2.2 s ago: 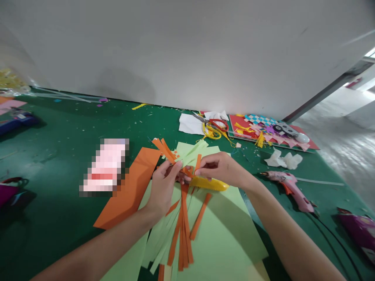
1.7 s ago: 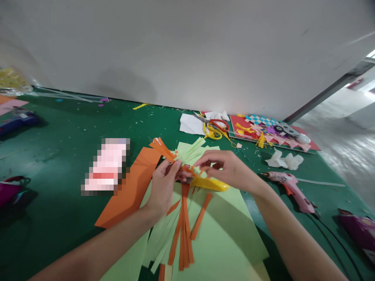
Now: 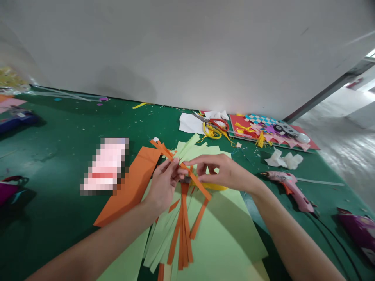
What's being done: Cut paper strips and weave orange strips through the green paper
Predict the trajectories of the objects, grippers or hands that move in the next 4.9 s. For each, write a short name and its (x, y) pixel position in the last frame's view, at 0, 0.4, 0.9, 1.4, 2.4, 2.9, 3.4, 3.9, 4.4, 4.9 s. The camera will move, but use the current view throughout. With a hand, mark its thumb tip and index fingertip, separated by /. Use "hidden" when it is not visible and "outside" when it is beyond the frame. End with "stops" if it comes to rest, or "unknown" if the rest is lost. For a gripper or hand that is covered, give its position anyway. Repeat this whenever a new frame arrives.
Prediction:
right hand: (200, 178)/(187, 170) (193, 173)/(191, 178) (198, 152)/(199, 163) (188, 166)/(188, 166) (193, 161)/(195, 171) (197, 153)/(198, 164) (193, 158)/(193, 169) (190, 164)/(198, 177) (190, 164)/(200, 176) (188, 168)/(194, 178)

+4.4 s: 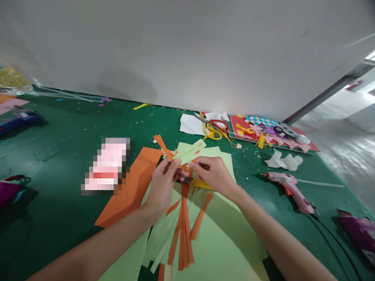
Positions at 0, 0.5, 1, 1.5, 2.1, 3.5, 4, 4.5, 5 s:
right hand: (191, 164)/(200, 177) (189, 168)/(195, 179) (189, 168)/(194, 178) (191, 162)/(201, 176) (194, 156)/(197, 170) (196, 155)/(196, 171) (194, 157)/(195, 172) (193, 161)/(197, 175) (192, 164)/(202, 175)

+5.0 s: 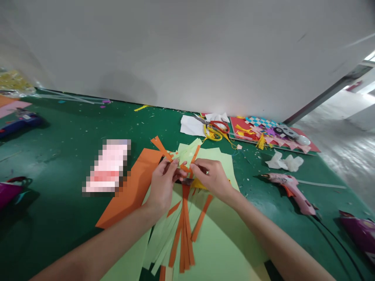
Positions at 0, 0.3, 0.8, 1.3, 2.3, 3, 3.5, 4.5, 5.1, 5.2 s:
left hand: (181, 161)/(177, 166) (181, 160)/(178, 165) (180, 161)/(178, 167) (182, 162)/(178, 172) (188, 166)/(187, 174) (190, 167)/(188, 177) (189, 167)/(187, 175) (186, 166)/(186, 172) (187, 167)/(186, 167) (187, 167)/(185, 169)
right hand: (193, 165)/(203, 176) (194, 165)/(202, 174) (193, 162)/(198, 173) (190, 167)/(196, 180) (192, 176)/(200, 185) (198, 170)/(202, 179) (194, 169)/(200, 183) (197, 171)/(197, 180) stops

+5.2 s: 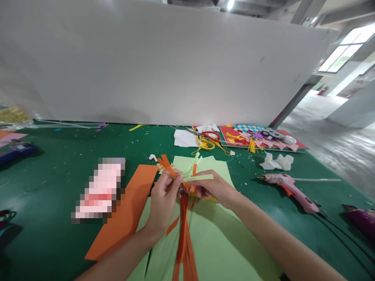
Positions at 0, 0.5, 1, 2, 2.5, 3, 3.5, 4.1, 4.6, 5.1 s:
left hand: (182, 177)/(181, 179) (183, 177)/(181, 180) (183, 178)/(180, 180) (177, 173)/(175, 180) (179, 174)/(177, 179) (176, 172)/(172, 180) (176, 172)/(172, 180) (176, 167)/(174, 175) (177, 173)/(174, 181) (178, 172)/(175, 179)

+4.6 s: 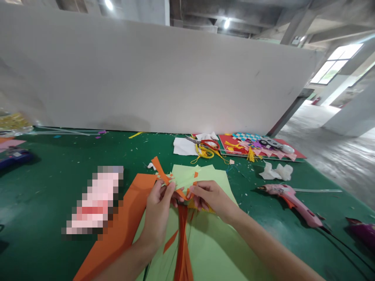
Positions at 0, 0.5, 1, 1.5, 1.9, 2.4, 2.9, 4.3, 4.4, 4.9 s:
orange and green woven paper strips: (180, 190) (182, 189) (184, 189) (186, 190) (190, 190) (191, 192) (193, 193) (193, 196) stops
left hand: (176, 183)/(173, 191) (178, 183)/(174, 190) (183, 186)/(182, 192) (186, 189)/(180, 198) (190, 194)/(184, 204) (193, 196)/(185, 206) (192, 196)/(185, 209) (204, 215)/(198, 204) (201, 213)/(197, 204) (202, 214)/(200, 200)
right hand: (189, 188)/(195, 201) (189, 187)/(196, 201) (188, 191)/(195, 209) (197, 188)/(204, 201) (200, 188)/(198, 192) (200, 188)/(201, 191) (203, 192)/(204, 195) (191, 193)/(204, 195) (192, 193)/(203, 195) (200, 198)/(198, 197)

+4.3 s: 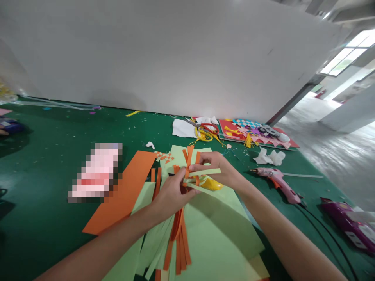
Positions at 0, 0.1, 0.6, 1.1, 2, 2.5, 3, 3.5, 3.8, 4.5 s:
left hand: (199, 189)/(193, 180) (196, 187)/(193, 180) (197, 187)/(195, 176) (198, 183)/(194, 180) (200, 186)/(197, 180) (192, 174)/(188, 187) (192, 174)/(192, 186) (191, 173)/(190, 184) (192, 173)/(189, 183) (193, 175)/(188, 184)
right hand: (189, 168)/(200, 172) (189, 169)/(199, 172) (197, 173)/(195, 173) (195, 168)/(194, 169) (197, 175)/(194, 172) (198, 168)/(198, 168) (194, 169)/(198, 169) (197, 176)/(201, 179) (198, 174)/(205, 180) (199, 179)/(211, 179)

